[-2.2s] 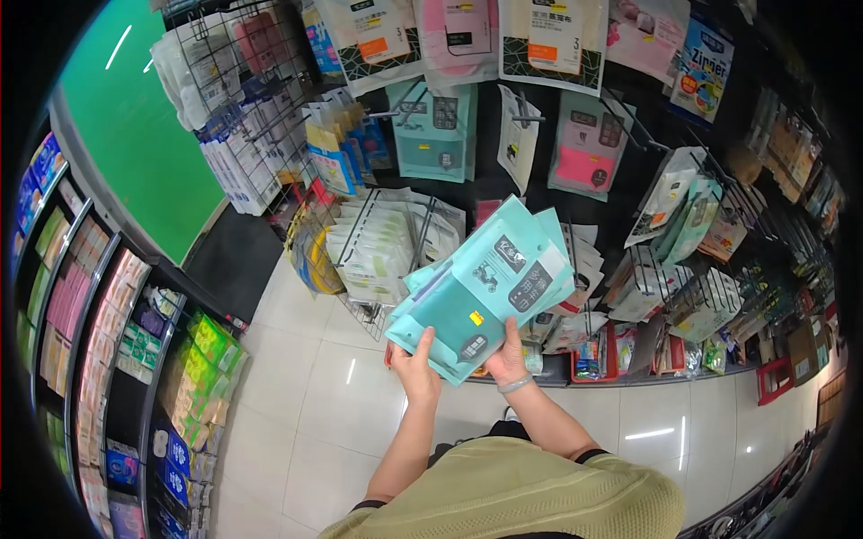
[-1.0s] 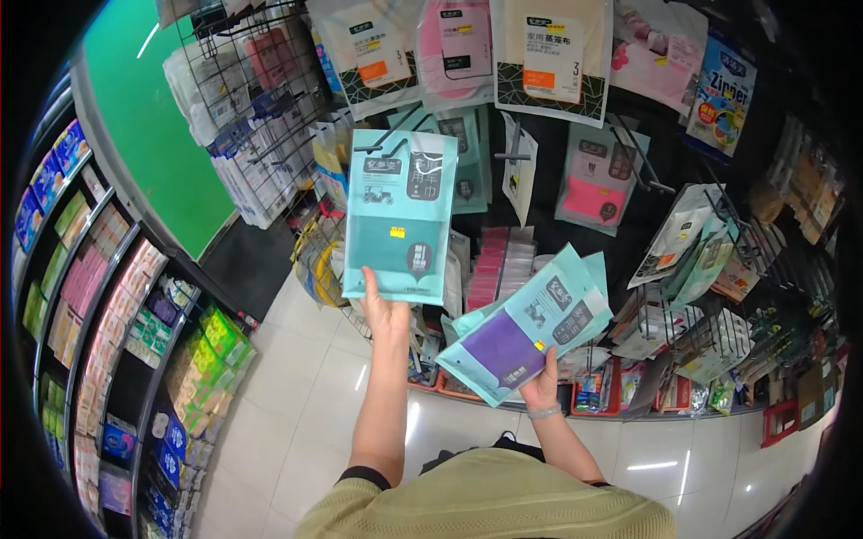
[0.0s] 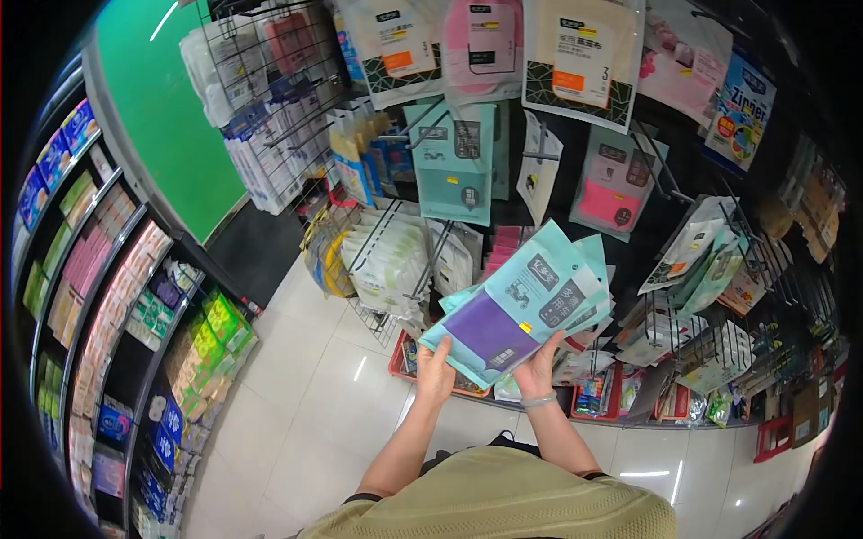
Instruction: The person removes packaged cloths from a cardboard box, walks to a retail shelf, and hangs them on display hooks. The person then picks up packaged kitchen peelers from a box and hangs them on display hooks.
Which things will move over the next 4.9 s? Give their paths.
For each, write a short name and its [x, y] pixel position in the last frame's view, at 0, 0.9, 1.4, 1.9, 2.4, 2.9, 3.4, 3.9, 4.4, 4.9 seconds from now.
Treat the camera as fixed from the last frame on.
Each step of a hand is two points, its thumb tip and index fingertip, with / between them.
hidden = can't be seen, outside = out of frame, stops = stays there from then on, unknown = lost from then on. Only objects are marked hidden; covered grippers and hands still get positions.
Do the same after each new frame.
purple cloth packet: [514, 305] [406, 229] [441, 177] [451, 165] hidden hidden hidden hidden hidden hidden
teal cloth packet: [546, 299] [538, 321] [565, 324] [508, 310] [411, 233] [415, 220] [447, 176] [447, 176] hidden hidden
left hand: [447, 338]/[446, 325] [350, 289]/[352, 274] [398, 229]/[401, 218] [459, 353]/[455, 333] [376, 293]/[377, 279] [385, 274]/[386, 260] [431, 256]/[439, 255] [629, 429]/[626, 407] [610, 455]/[607, 449] [659, 444]/[655, 445]
right hand: [561, 330]/[536, 313] [574, 340]/[551, 321] [599, 349]/[577, 328] [548, 331]/[524, 317] [527, 336]/[501, 321] [532, 341]/[510, 330] [572, 408]/[561, 402] [609, 450]/[599, 443] [718, 517]/[716, 508] [763, 484]/[760, 478]

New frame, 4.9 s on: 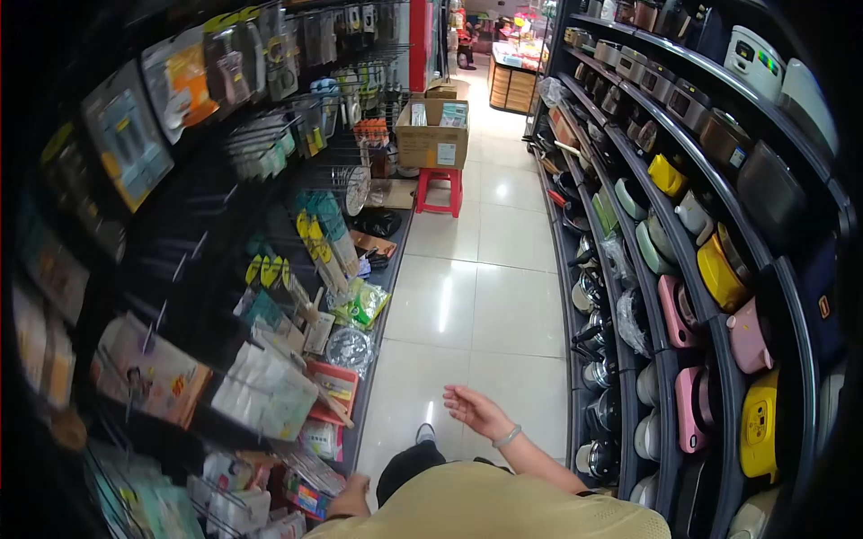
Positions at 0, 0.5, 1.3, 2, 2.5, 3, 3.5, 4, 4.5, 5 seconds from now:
pink cloth packet: hidden [449, 124] [449, 124] [449, 124] [449, 124] [449, 124] [450, 122] [444, 116] [442, 94] [440, 97]
left hand: [366, 475]/[366, 479] [428, 287]/[426, 287] [411, 230]/[411, 231] [413, 202]/[413, 204] [440, 175]/[438, 179] [439, 175]/[437, 178] [438, 173]/[437, 175] [433, 137]/[431, 139] [444, 100]/[425, 96] [443, 95]/[431, 97]
right hand: [462, 388]/[448, 390] [535, 335]/[534, 338] [472, 151]/[470, 156] [456, 104]/[461, 100] [453, 116]/[457, 110] [456, 107]/[456, 109] [460, 109]/[459, 109] [452, 103]/[451, 103] [450, 77]/[450, 77] [439, 65]/[435, 61]

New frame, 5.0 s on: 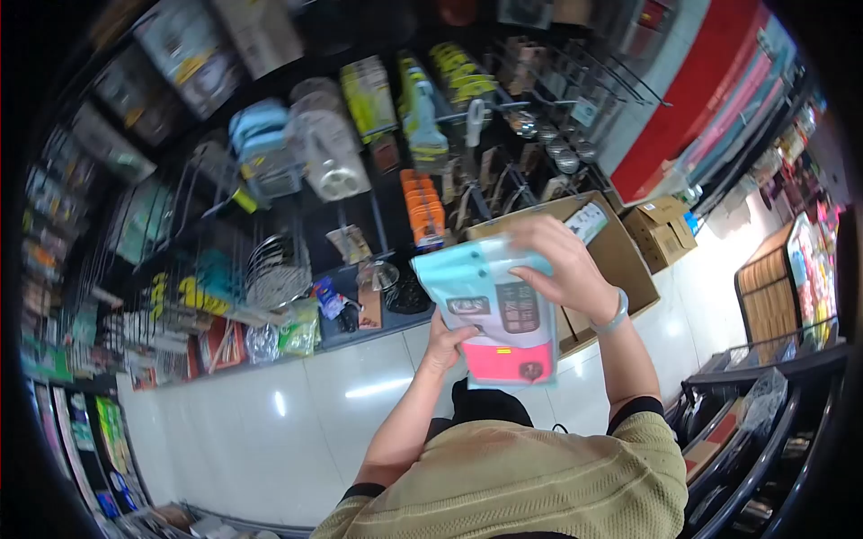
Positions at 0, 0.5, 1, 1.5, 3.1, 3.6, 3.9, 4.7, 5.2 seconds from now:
pink cloth packet: [496, 313] [307, 409] [211, 440] [135, 459] [53, 391] [47, 380] [46, 381] hidden hidden
lilac cloth packet: hidden hidden [171, 483] [105, 470] hidden hidden hidden [60, 380] [48, 380]
pink cloth packet: hidden hidden [224, 433] [155, 446] hidden hidden hidden [81, 378] [75, 376]
left hand: [474, 330]/[467, 297] [280, 411]/[288, 400] [183, 502]/[179, 481] [153, 486]/[156, 485] [68, 399]/[69, 396] [61, 383]/[62, 379] [61, 381]/[61, 376] [67, 358]/[70, 352] [71, 387]/[73, 381]
right hand: [521, 273]/[520, 246] [311, 413]/[308, 371] [236, 437]/[234, 431] [161, 441]/[159, 439] unknown

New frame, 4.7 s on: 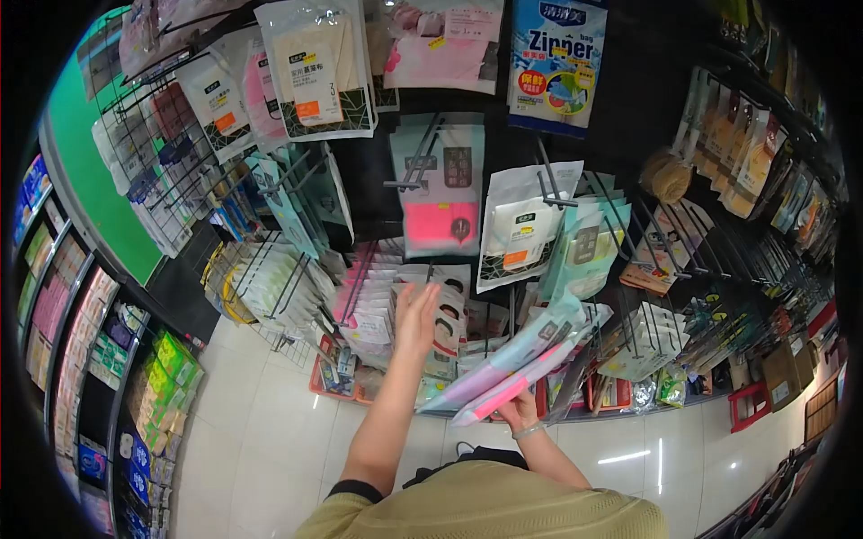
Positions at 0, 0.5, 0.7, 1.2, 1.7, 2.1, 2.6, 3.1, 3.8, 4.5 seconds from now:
lilac cloth packet: [502, 357] [415, 318] [396, 291] [406, 275] [434, 202] [432, 174] [432, 174] [432, 174] hidden hidden
pink cloth packet: [526, 375] [465, 360] [478, 346] [484, 362] [497, 363] [460, 334] [416, 280] [419, 262] [443, 189] hidden
left hand: [419, 289]/[418, 281] [377, 379]/[378, 361] [359, 353]/[363, 337] [359, 332]/[366, 316] [395, 267]/[401, 259] [406, 384]/[403, 361] [373, 347]/[371, 326] [385, 319]/[381, 305] [464, 351]/[460, 340] [654, 437]/[656, 436]
right hand: [517, 390]/[507, 372] [473, 375]/[458, 359] [481, 373]/[464, 354] [487, 387]/[475, 362] [498, 391]/[494, 365] [465, 366]/[460, 347] [448, 294]/[432, 286] [460, 288]/[460, 265] [524, 424]/[510, 413] [705, 482]/[698, 470]

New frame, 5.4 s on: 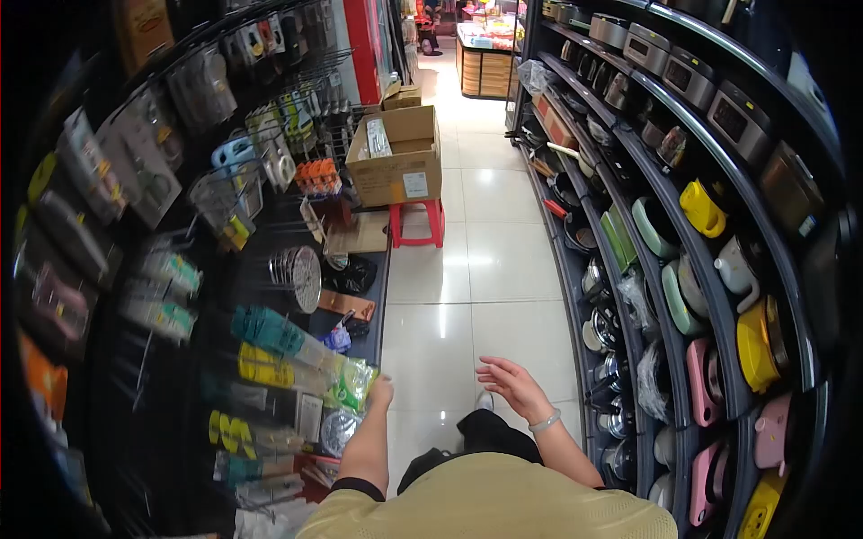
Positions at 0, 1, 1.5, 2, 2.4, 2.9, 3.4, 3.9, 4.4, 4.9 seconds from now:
white-handled kitchen tool pack: [378, 139] [378, 139] [378, 139] [378, 139] [376, 138] [374, 140] [371, 139] [377, 139] [392, 115] [400, 119]
left hand: [386, 385]/[388, 383] [380, 290]/[381, 292] [387, 158]/[389, 171] [396, 165]/[388, 177] [399, 163]/[387, 174] [398, 158]/[386, 167] [398, 162]/[389, 171] [398, 159]/[390, 168] [392, 144]/[372, 152] [399, 123]/[367, 135]
right hand: [495, 366]/[483, 360] [415, 145]/[410, 150] [395, 117]/[396, 123] [380, 128]/[391, 128] [375, 134]/[386, 131] [373, 138]/[377, 134] [373, 139]/[377, 135] [376, 135]/[380, 134] [401, 106]/[401, 105] [406, 110]/[399, 116]

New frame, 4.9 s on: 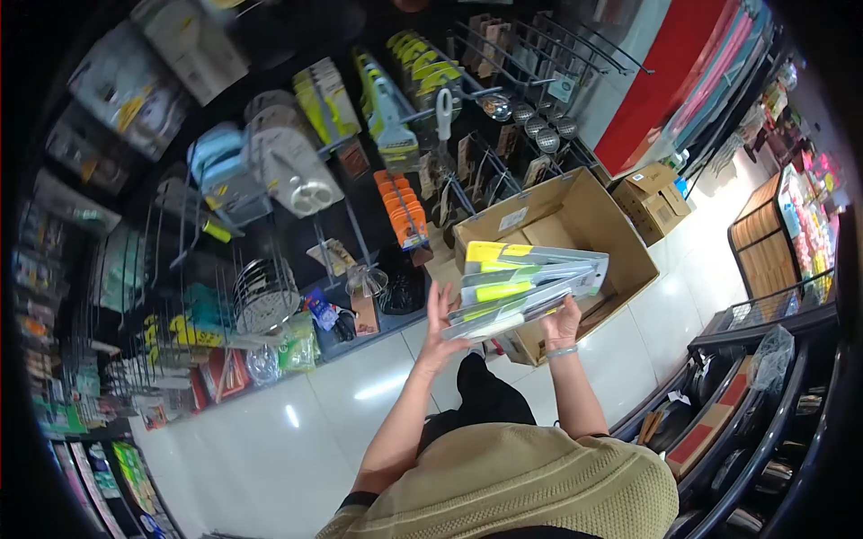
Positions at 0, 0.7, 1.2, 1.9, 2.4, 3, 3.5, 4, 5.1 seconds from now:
green-handled peeler on gray card: [531, 267] [278, 380] [263, 394] [318, 358] [217, 323] [197, 293] [193, 236] stops
green-handled peeler on white card: [526, 286] [295, 416] [283, 407] [338, 353] [350, 302] [300, 324] [299, 331] [268, 350] [191, 318]
white-handled kitchen tool pack: [523, 310] [347, 394] [325, 380] [370, 343] [385, 300] [343, 319] [340, 330] [315, 344] [309, 320]
left hand: [473, 345]/[435, 282] [290, 495]/[243, 439] [299, 465]/[245, 445] [295, 329]/[296, 336] [198, 331]/[202, 326] [178, 300]/[187, 302] [181, 250]/[185, 250] [242, 313]/[245, 319] [175, 324]/[183, 321]
right hand: [566, 295]/[560, 277] [371, 404]/[339, 354] [324, 371]/[296, 370] [356, 331]/[335, 348] [374, 277]/[342, 291] [320, 300]/[292, 308] [323, 314]/[292, 318] [300, 328]/[273, 334] [295, 300]/[274, 310]

